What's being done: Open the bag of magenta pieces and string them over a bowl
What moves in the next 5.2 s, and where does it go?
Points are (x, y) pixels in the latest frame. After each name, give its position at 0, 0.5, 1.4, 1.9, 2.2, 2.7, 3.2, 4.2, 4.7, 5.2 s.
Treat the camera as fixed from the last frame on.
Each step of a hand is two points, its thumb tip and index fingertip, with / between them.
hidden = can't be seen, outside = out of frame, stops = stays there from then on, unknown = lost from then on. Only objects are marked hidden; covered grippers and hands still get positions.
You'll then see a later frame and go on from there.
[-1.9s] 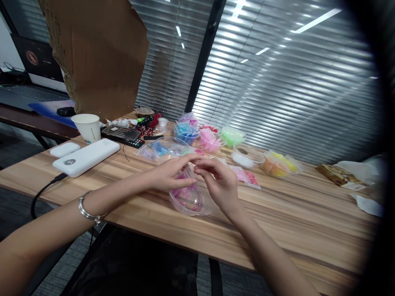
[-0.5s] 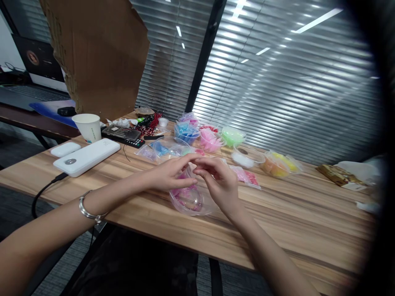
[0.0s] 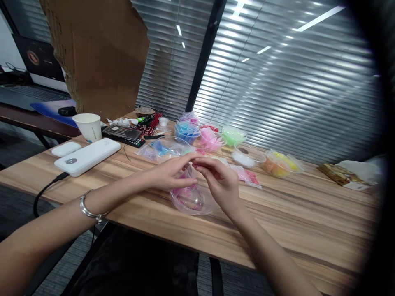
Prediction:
string of magenta pieces: (185, 175) (185, 175) (185, 175) (185, 175) (184, 175) (184, 179) (184, 179) (183, 176) (183, 183) (183, 183)
left hand: (197, 184)/(207, 160) (197, 183)/(206, 157) (197, 184)/(206, 158) (197, 184)/(205, 157) (197, 184)/(207, 159) (197, 192)/(207, 155) (196, 192)/(207, 153) (197, 186)/(205, 153) (194, 175)/(199, 147) (194, 174)/(197, 146)
right hand: (201, 169)/(195, 162) (204, 168)/(193, 162) (198, 170)/(193, 165) (201, 169)/(194, 163) (198, 170)/(194, 162) (196, 171)/(197, 155) (196, 174)/(192, 160) (208, 171)/(205, 163) (205, 167)/(205, 160) (195, 175)/(192, 168)

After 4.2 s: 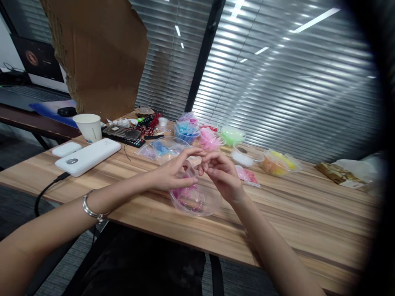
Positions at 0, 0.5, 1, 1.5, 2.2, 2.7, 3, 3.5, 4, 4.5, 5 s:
string of magenta pieces: (184, 175) (183, 182) (183, 182) (180, 181) (182, 183) (181, 185) (181, 186) (180, 188) (181, 188) (183, 184) (183, 185)
left hand: (198, 184)/(205, 153) (195, 174)/(199, 146) (194, 173)/(197, 145) (190, 167)/(198, 149) (193, 170)/(202, 153) (194, 172)/(203, 155) (193, 172)/(203, 156) (193, 173)/(204, 157) (194, 174)/(205, 158) (193, 170)/(202, 155) (195, 174)/(202, 156)
right hand: (208, 170)/(205, 162) (205, 166)/(205, 159) (195, 174)/(192, 168) (186, 195)/(179, 195) (190, 202)/(182, 200) (191, 199)/(187, 201) (192, 196)/(191, 200) (190, 194)/(188, 197) (192, 189)/(186, 192) (192, 175)/(188, 175) (197, 166)/(196, 164)

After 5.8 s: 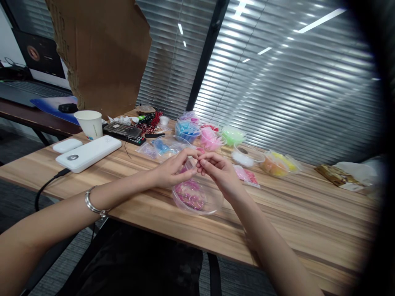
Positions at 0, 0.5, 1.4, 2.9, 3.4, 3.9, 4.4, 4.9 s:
string of magenta pieces: (183, 184) (183, 184) (183, 183) (183, 182) (182, 181) (187, 177) (188, 175) (191, 174)
left hand: (195, 174)/(202, 159) (196, 174)/(203, 161) (196, 173)/(206, 159) (196, 169)/(205, 163) (193, 174)/(199, 152) (194, 172)/(200, 150) (197, 172)/(202, 152) (200, 170)/(203, 151)

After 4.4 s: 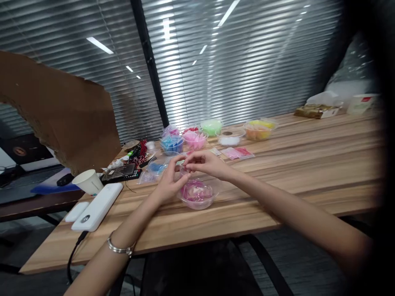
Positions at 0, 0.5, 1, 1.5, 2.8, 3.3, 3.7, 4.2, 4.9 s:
right hand: (188, 167)/(184, 165) (189, 163)/(183, 162) (189, 163)/(184, 162) (190, 162)/(183, 159) (190, 164)/(183, 163) (190, 165)/(184, 164) (189, 165)/(183, 160) (190, 166)/(182, 161) (189, 166)/(182, 157)

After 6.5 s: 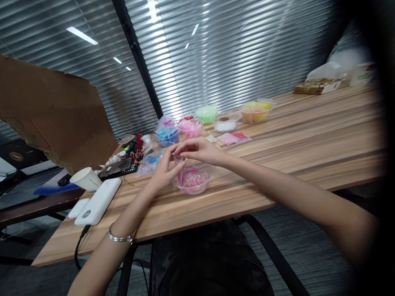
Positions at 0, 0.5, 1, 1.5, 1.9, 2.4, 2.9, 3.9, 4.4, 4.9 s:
right hand: (183, 156)/(176, 154) (182, 151)/(181, 151) (182, 151)/(181, 151) (182, 153)/(182, 154) (183, 155)/(182, 156) (184, 165)/(185, 169) (190, 171)/(187, 176) (193, 177)/(192, 178) (192, 179)/(195, 179) (193, 181)/(198, 178)

